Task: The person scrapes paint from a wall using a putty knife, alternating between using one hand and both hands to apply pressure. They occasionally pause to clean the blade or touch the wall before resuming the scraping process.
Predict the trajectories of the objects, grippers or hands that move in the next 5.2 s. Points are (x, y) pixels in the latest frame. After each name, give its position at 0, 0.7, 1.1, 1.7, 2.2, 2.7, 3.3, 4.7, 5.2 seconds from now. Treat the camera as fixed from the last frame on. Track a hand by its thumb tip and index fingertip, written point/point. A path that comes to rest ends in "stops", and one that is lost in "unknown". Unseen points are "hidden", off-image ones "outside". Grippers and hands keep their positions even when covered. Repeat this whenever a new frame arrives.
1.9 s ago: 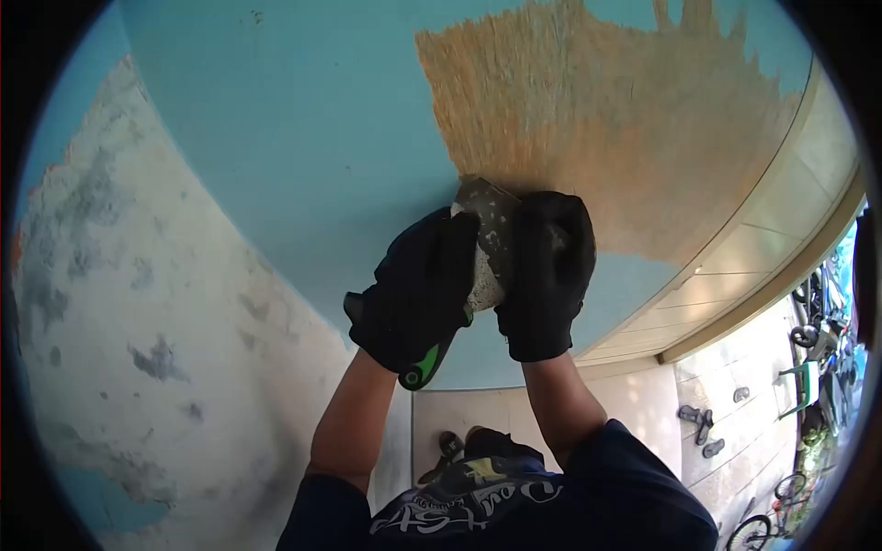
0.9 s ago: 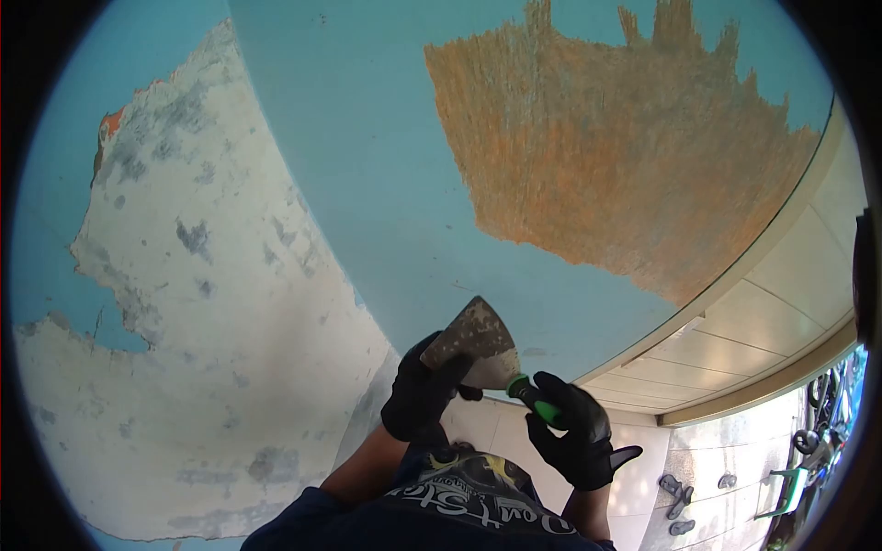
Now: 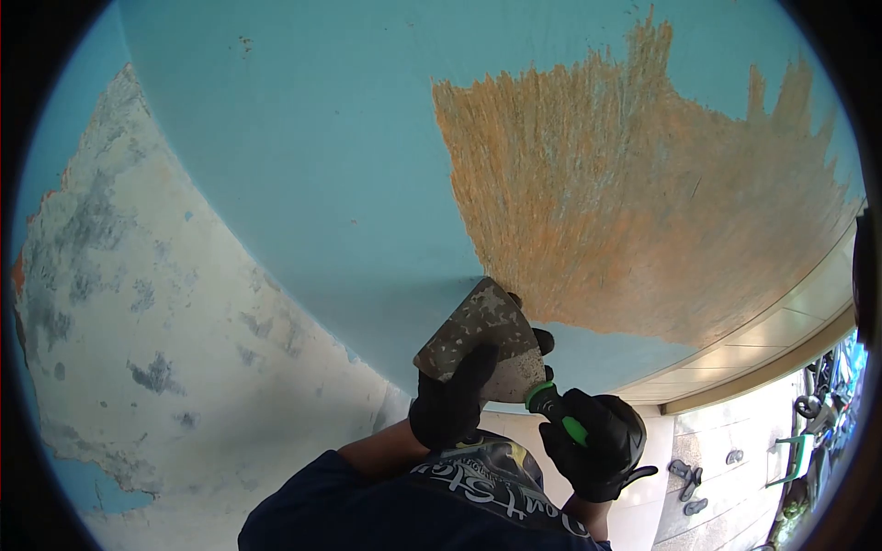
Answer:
putty knife with green and black handle: (503, 362) (508, 316) (501, 383) (504, 348) (497, 367) (501, 346) (495, 348) (491, 364) (491, 407)
left hand: (489, 342)/(506, 302) (487, 282)/(507, 242) (485, 360)/(511, 337) (488, 317)/(509, 299) (481, 336)/(507, 327) (483, 318)/(503, 298) (477, 310)/(503, 299) (481, 338)/(503, 324) (480, 388)/(496, 360)
right hand: (543, 427)/(567, 398) (528, 402)/(570, 372) (528, 440)/(559, 414) (537, 413)/(560, 387) (525, 431)/(550, 402) (525, 418)/(556, 390) (522, 414)/(550, 386) (511, 425)/(535, 403) (507, 461)/(536, 447)

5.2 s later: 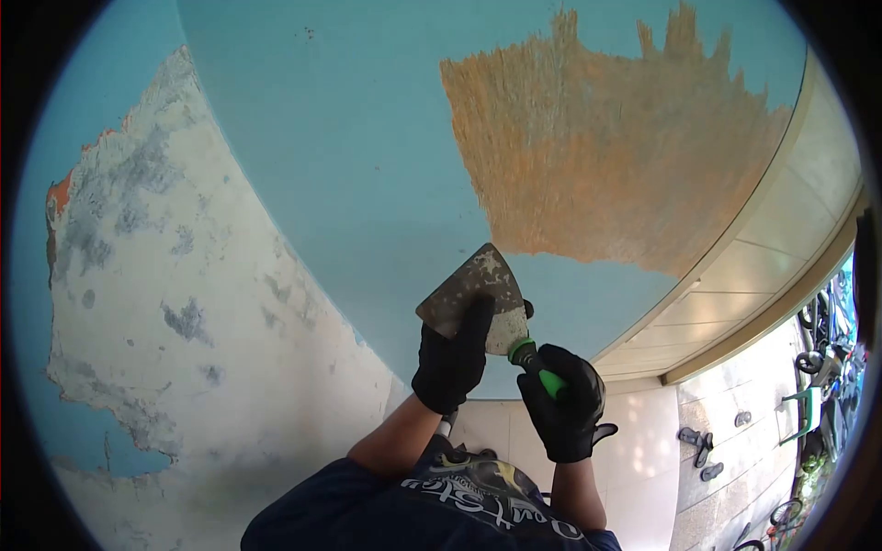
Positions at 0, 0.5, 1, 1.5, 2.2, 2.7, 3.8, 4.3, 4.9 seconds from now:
putty knife with green and black handle: (499, 322) (496, 293) (498, 286) (496, 282) (494, 292) (492, 236) (493, 287) (492, 296) (494, 254)
left hand: (487, 299)/(497, 281) (480, 264)/(492, 256) (483, 261)/(496, 254) (481, 246)/(491, 241) (478, 259)/(496, 260) (472, 203)/(487, 197) (482, 258)/(501, 260) (478, 268)/(496, 266) (483, 228)/(495, 228)
right hand: (522, 379)/(546, 356) (524, 353)/(545, 324) (526, 341)/(551, 313) (524, 334)/(544, 306) (524, 353)/(542, 320) (519, 317)/(542, 283) (519, 343)/(542, 315) (516, 353)/(542, 326) (503, 323)/(529, 299)

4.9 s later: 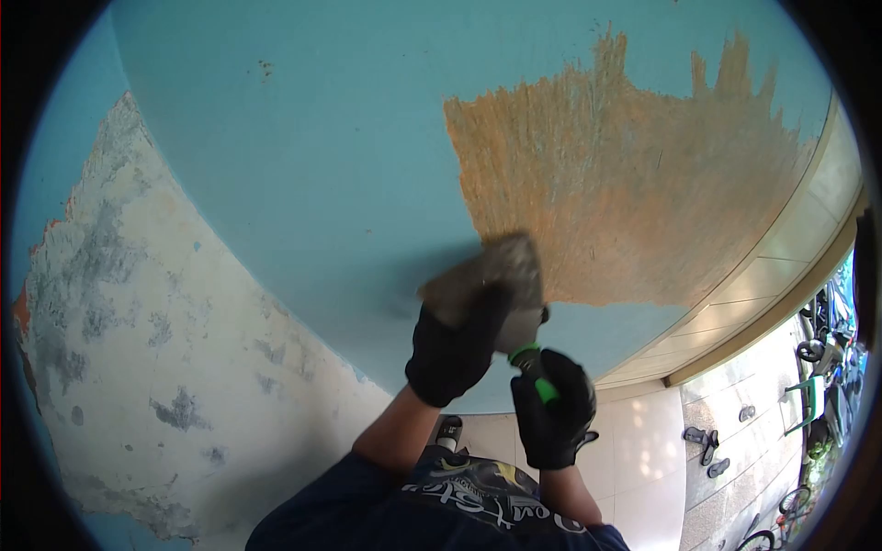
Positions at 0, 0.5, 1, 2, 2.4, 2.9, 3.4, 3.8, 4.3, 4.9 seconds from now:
putty knife with green and black handle: (507, 314) (501, 356) (499, 355) (496, 352) (509, 359) (505, 355) stops
left hand: (495, 294)/(507, 285) (488, 329)/(503, 328) (485, 326)/(495, 327) (484, 322)/(489, 321) (499, 338)/(515, 332) (492, 345)/(486, 322) (502, 358)/(496, 333) (488, 358)/(501, 330) (505, 348)/(508, 320) (496, 353)/(506, 330)
right hand: (517, 384)/(544, 359) (522, 415)/(545, 384) (517, 409)/(540, 381) (512, 408)/(531, 379) (534, 415)/(552, 384) (536, 409)/(553, 376) (534, 414)/(553, 381) (535, 410)/(553, 379) (540, 405)/(566, 374) (539, 403)/(558, 373)

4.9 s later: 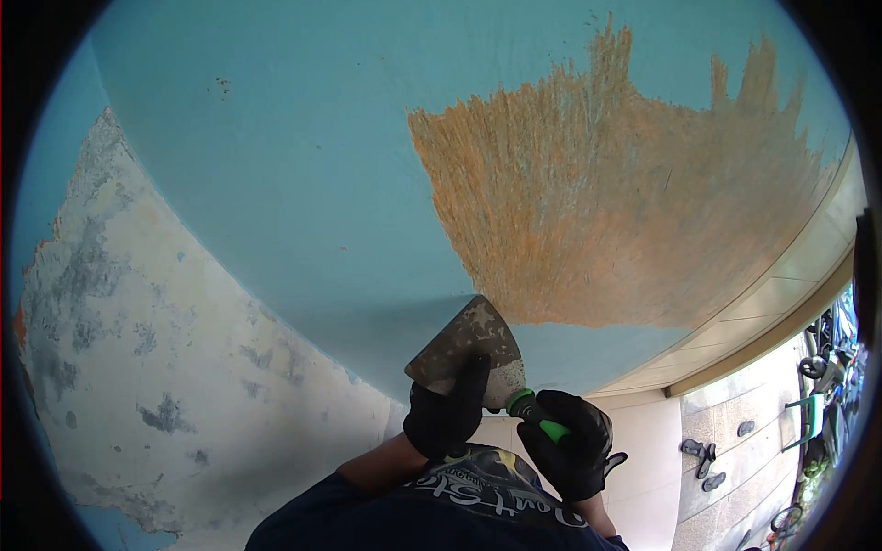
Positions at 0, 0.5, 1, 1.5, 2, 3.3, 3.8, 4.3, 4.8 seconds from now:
putty knife with green and black handle: (496, 375) (505, 381) (504, 374) (503, 380) (502, 376) (508, 344) (493, 376) (498, 368) (493, 373)
left hand: (480, 373)/(491, 352) (493, 380)/(500, 356) (488, 375)/(492, 351) (484, 366)/(480, 344) (492, 368)/(490, 347) (491, 334)/(484, 312) (478, 356)/(479, 353) (494, 368)/(482, 340) (481, 353)/(475, 347)
right hand: (522, 428)/(543, 399) (530, 432)/(552, 403) (533, 423)/(552, 397) (533, 434)/(555, 402) (534, 427)/(553, 397) (521, 410)/(549, 380) (514, 432)/(539, 403) (517, 426)/(540, 395) (510, 427)/(533, 399)

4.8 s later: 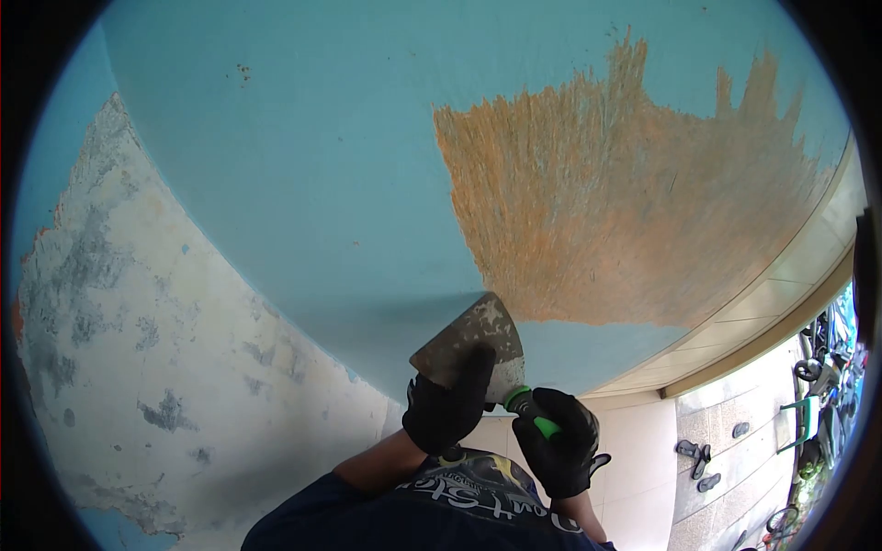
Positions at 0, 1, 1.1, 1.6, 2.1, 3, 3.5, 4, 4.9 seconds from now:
putty knife with green and black handle: (499, 369) (507, 387) (507, 393) (517, 399) (499, 375) (492, 344) (496, 362) (490, 361) (496, 424)
left hand: (488, 350)/(481, 343) (492, 377)/(493, 358) (492, 385)/(496, 367) (482, 394)/(489, 377) (486, 379)/(492, 354) (480, 339)/(487, 325) (488, 360)/(489, 344) (477, 358)/(482, 332) (487, 418)/(495, 401)
right hand: (515, 423)/(538, 394) (532, 443)/(553, 410) (532, 451)/(553, 417) (563, 440)/(594, 412) (527, 403)/(525, 343) (526, 355)/(511, 299) (536, 380)/(517, 318) (524, 378)/(512, 312) (527, 480)/(532, 446)

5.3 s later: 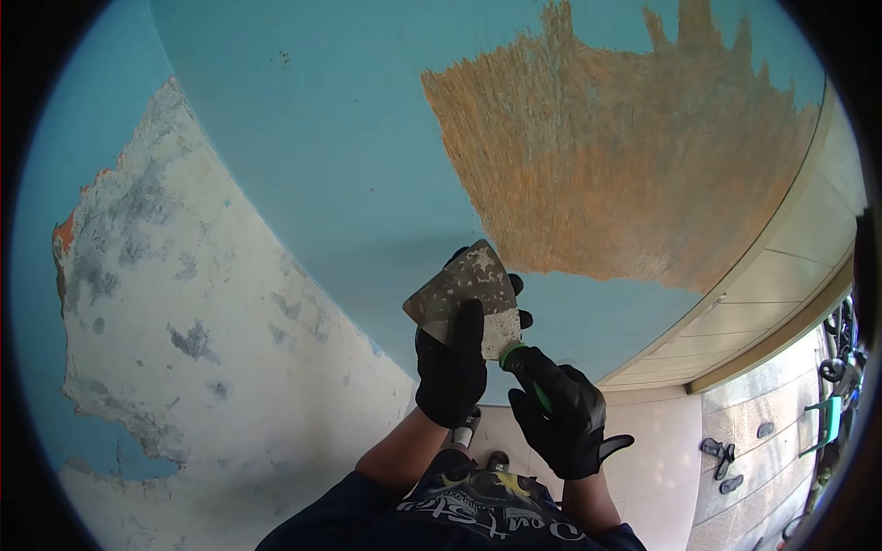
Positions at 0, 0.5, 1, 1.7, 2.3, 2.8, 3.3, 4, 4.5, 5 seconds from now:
putty knife with green and black handle: (489, 324) (494, 307) (490, 305) (490, 310) (484, 299) (489, 310) (483, 286) (488, 305) (484, 295) (486, 306)
left hand: (476, 300)/(476, 261) (473, 287)/(476, 253) (473, 277)/(484, 257) (471, 284)/(479, 259) (466, 274)/(476, 254) (469, 285)/(480, 265) (462, 256)/(472, 236) (471, 276)/(483, 258) (468, 271)/(478, 252) (471, 276)/(482, 261)
right hand: (521, 395)/(527, 352) (538, 382)/(538, 342) (526, 373)/(530, 333) (528, 374)/(532, 337) (521, 369)/(523, 330) (525, 381)/(528, 341) (517, 359)/(521, 316) (520, 373)/(525, 333) stops

